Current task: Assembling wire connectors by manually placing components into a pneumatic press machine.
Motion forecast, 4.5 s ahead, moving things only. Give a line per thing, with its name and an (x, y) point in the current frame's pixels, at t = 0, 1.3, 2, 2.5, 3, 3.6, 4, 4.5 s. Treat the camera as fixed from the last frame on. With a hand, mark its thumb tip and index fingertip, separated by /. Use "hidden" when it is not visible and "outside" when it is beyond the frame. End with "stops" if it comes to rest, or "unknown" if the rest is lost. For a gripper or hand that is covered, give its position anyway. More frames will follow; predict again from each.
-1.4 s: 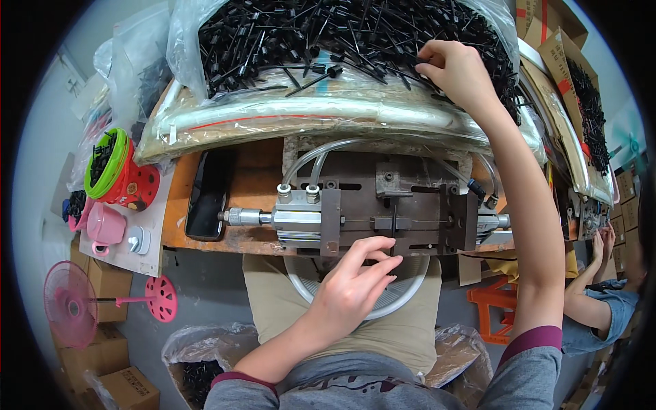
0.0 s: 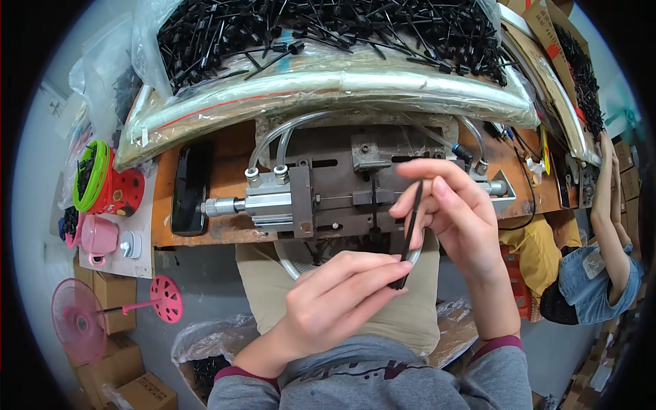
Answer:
black stemmed wire connector: (409, 234) (312, 331) (113, 248) hidden hidden hidden hidden hidden
left hand: (393, 289)/(404, 264) (325, 345)/(326, 338) (144, 269)/(116, 265) (73, 188)/(64, 170) outside unknown
right hand: (443, 177)/(403, 173) (387, 157)/(356, 151) outside (356, 259)/(336, 247) (368, 322)/(359, 315) (404, 339)/(392, 332) (397, 322)/(386, 311) (387, 43)/(387, 21)

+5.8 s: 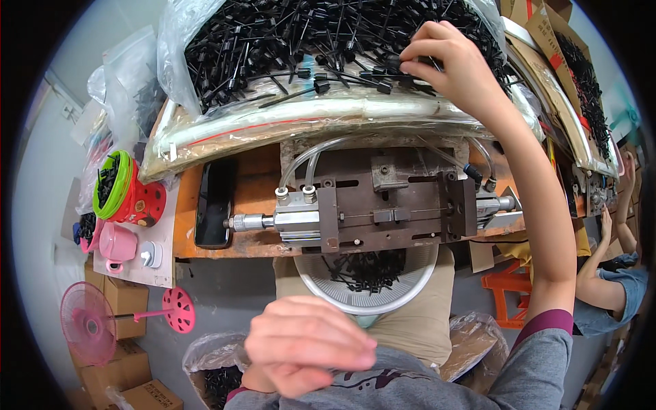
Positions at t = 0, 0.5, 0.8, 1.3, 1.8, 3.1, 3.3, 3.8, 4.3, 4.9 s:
black stemmed wire connector: hidden (445, 66) (405, 235) (393, 218) (392, 209) hidden hidden hidden hidden hidden
black stemmed wire connector: hidden hidden (395, 194) (435, 206) (459, 214) (393, 203) (393, 203) hidden hidden hidden
black stemmed wire connector: hidden hidden hidden hidden hidden hidden (386, 81) (403, 212) (392, 206) (385, 228)
left hand: (336, 378)/(362, 356) (374, 258)/(373, 222) (387, 272)/(391, 244) (385, 268)/(389, 257) (384, 263)/(390, 250) (397, 87)/(369, 81) (409, 93)/(383, 84) (404, 272)/(400, 251) (400, 262)/(395, 246) (388, 283)/(392, 264)
right hand: (410, 65)/(410, 55) (443, 79)/(446, 64) (417, 240)/(412, 226) (432, 236)/(440, 224) (435, 256)/(453, 230) (401, 261)/(399, 250) (398, 263)/(400, 249) (447, 90)/(448, 77) (471, 104)/(469, 93) (411, 244)/(415, 234)

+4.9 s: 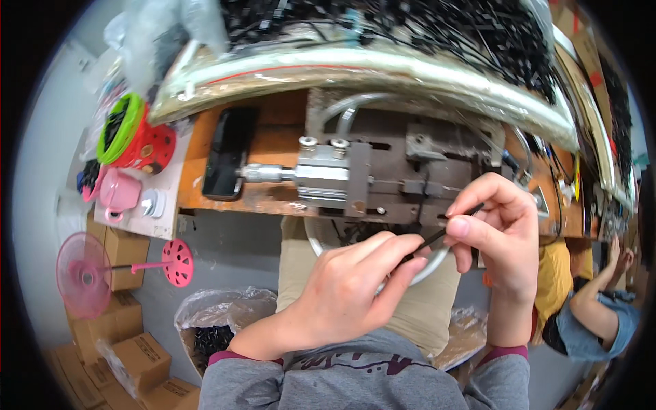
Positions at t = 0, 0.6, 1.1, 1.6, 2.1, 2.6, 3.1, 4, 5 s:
black stemmed wire connector: (439, 235) (216, 236) (83, 143) hidden hidden hidden hidden hidden hidden
bunch of black wire connectors: hidden hidden hidden hidden (439, 37) (440, 36) (446, 34) (462, 198) (480, 249)
left hand: (411, 263)/(419, 243) (223, 242)/(217, 224) (93, 144)/(92, 139) (101, 134)/(97, 92) (346, 321)/(358, 234) (358, 302)/(375, 237) (370, 296)/(391, 238) (397, 238)/(401, 174) (416, 242)/(422, 223)

